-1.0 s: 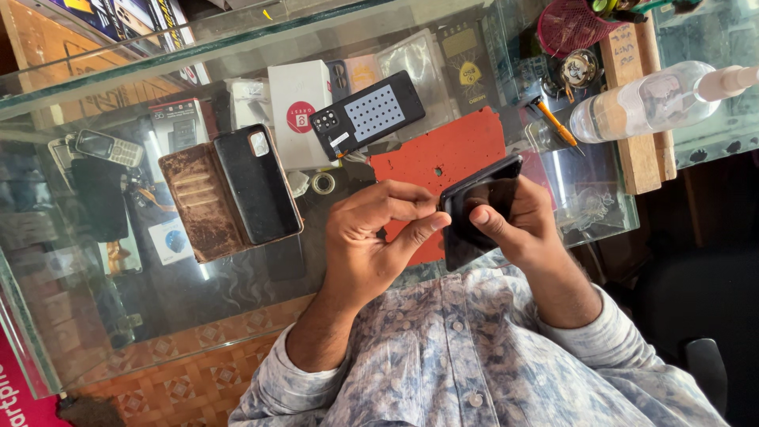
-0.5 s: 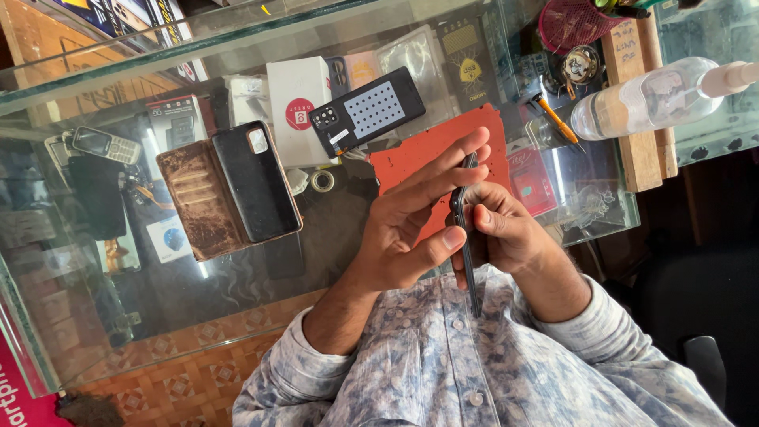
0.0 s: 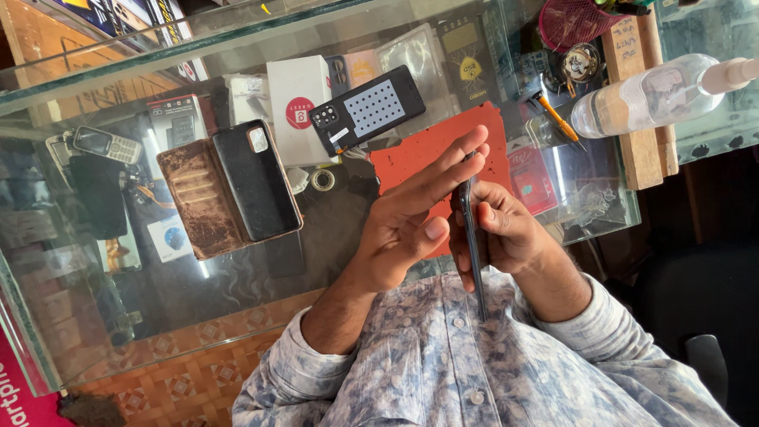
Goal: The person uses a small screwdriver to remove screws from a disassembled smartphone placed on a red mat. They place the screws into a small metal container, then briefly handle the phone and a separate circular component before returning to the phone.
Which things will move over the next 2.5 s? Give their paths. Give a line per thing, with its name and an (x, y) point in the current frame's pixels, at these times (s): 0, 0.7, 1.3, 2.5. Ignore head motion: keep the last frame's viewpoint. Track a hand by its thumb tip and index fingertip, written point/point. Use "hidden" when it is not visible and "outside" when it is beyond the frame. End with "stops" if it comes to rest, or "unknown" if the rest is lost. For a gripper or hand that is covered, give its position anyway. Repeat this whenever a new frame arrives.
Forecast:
black smartphone: (472, 237) (469, 220) (485, 198) (487, 193)
left hand: (448, 227)/(469, 169) (444, 210)/(446, 162) (445, 197)/(440, 195) (434, 195)/(425, 177)
right hand: (491, 208)/(465, 213) (488, 199)/(465, 200) (489, 195)/(478, 175) (481, 193)/(486, 181)

